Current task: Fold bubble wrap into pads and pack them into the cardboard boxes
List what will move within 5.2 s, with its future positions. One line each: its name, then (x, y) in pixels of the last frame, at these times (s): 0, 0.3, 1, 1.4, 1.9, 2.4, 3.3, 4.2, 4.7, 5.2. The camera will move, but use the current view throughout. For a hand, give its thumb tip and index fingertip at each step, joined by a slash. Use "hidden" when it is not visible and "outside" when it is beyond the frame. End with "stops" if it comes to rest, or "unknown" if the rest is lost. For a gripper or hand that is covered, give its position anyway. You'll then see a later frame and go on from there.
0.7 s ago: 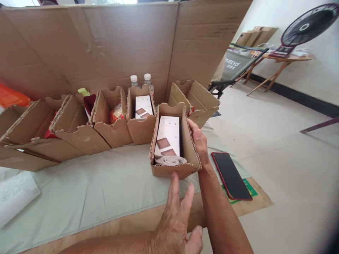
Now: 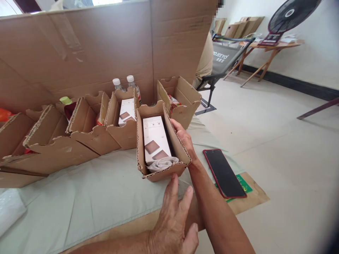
cardboard box with white carton: (160, 143) (163, 134) (147, 105) stops
cardboard box with white carton: (123, 120) (123, 120) (123, 120) (123, 120) (123, 120) (123, 120) (154, 164) (103, 151) stops
bubble wrap strip: (11, 210) (11, 210) (11, 210) (11, 210) (11, 210) (11, 210) (11, 210) (6, 209) (61, 206) (78, 196)
left hand: (187, 228)/(190, 191) (179, 192)/(183, 166) (167, 142)/(168, 132) (147, 180)/(153, 171) (126, 191)/(134, 184) (120, 199)/(128, 190) (121, 192)/(114, 164) outside (42, 247)/(52, 229) (26, 222)/(28, 217)
right hand: (178, 129)/(167, 117) (184, 129)/(172, 125) (181, 130)/(173, 134) (157, 126)/(156, 111) (164, 117)/(164, 116) (131, 130)/(128, 124) (176, 194)/(184, 179) unknown

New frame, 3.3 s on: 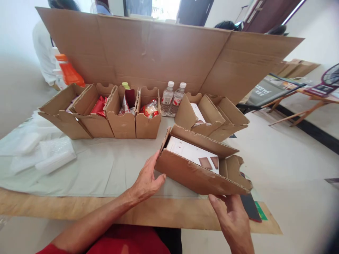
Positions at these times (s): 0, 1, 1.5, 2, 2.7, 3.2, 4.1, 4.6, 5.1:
cardboard box with white carton: (200, 162) (156, 137) stops
bubble wrap strip: (56, 155) (57, 151) (99, 166) (106, 165) (143, 180) (142, 180) (122, 187) (115, 171) (118, 164)
left hand: (162, 174)/(159, 150) (56, 161)/(50, 151) (102, 188)/(108, 179) (78, 167)/(79, 164) (102, 174)/(102, 160) (120, 186)/(124, 173) (97, 153)/(97, 142) (90, 214)/(100, 186) (100, 183)/(101, 165)

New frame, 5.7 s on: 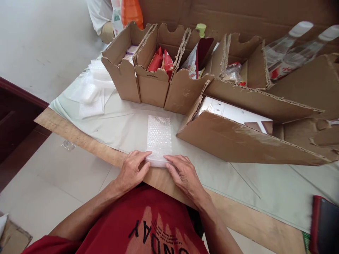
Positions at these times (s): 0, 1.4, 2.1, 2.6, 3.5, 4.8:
cardboard box with white carton: (244, 126) (244, 126) (244, 126) (244, 126) (244, 126) (227, 158)
bubble wrap strip: (159, 143) (158, 151) (170, 172) outside (285, 146) (268, 181)
left hand: (147, 162)/(151, 154) (152, 148)/(152, 139) (162, 173)/(170, 168) (180, 176)/(186, 160) (179, 169)/(185, 165) (183, 161)/(179, 144)
right hand: (169, 163)/(163, 157) (162, 161)/(161, 152) (175, 183)/(177, 160) outside (297, 136)/(294, 142) (269, 208)/(278, 185)

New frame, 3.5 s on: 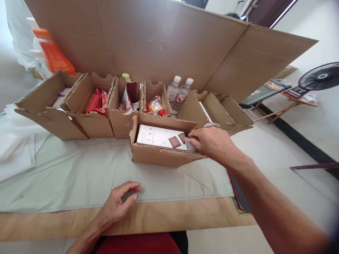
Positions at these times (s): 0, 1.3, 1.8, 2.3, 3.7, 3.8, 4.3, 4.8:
cardboard box with white carton: (167, 141) (161, 170) (164, 169) (207, 157) (189, 114) stops
cardboard box with clear and red snack bag: (156, 100) (156, 100) (156, 100) (156, 100) (156, 100) (156, 100) (170, 153) (202, 184)
bubble wrap strip: (191, 145) (189, 175) (186, 179) hidden hidden hidden hidden hidden
left hand: (136, 194)/(142, 186) (135, 186)/(130, 169) (134, 187)/(130, 173) (169, 159)/(162, 142) (173, 172)/(179, 157) (173, 172)/(179, 157) (131, 183)/(135, 175) (153, 193)/(147, 162)
right hand: (192, 138)/(194, 142) (195, 195)/(195, 174) unknown

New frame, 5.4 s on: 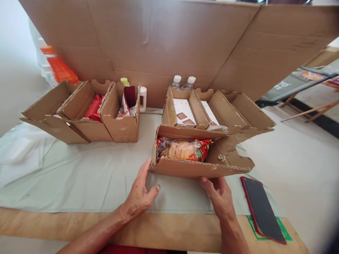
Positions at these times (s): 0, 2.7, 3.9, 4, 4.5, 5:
cardboard box with clear and red snack bag: (196, 153) (184, 148) stops
bubble wrap strip: (17, 150) (72, 180) (157, 214) (152, 202) (155, 197) (160, 195)
left hand: (156, 185)/(151, 160) (37, 195)/(54, 184) (92, 199)/(96, 195) (98, 189)/(104, 178) (124, 209)/(134, 198) (118, 207)/(126, 195)
right hand: (202, 175)/(204, 172) (115, 215)/(121, 191) unknown

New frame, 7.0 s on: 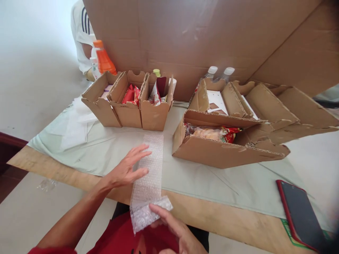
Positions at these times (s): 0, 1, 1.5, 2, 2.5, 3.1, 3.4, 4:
bubble wrap strip: (147, 183) (150, 158) (151, 157) (147, 159) (148, 159) (147, 156) (149, 173) (276, 175)
left hand: (145, 169)/(153, 155) (139, 163)/(142, 150) (142, 161)/(143, 147) (136, 174)/(141, 163) (138, 177)/(142, 165) (135, 165)/(133, 153) (144, 173)/(144, 160) (182, 158)/(191, 135)
right hand: (158, 247)/(152, 203) (156, 185)/(149, 177) (154, 184)/(149, 176) (158, 175)/(153, 169) (156, 175)/(150, 172) (154, 168)/(150, 161) (157, 177)/(156, 169) (297, 178)/(292, 168)

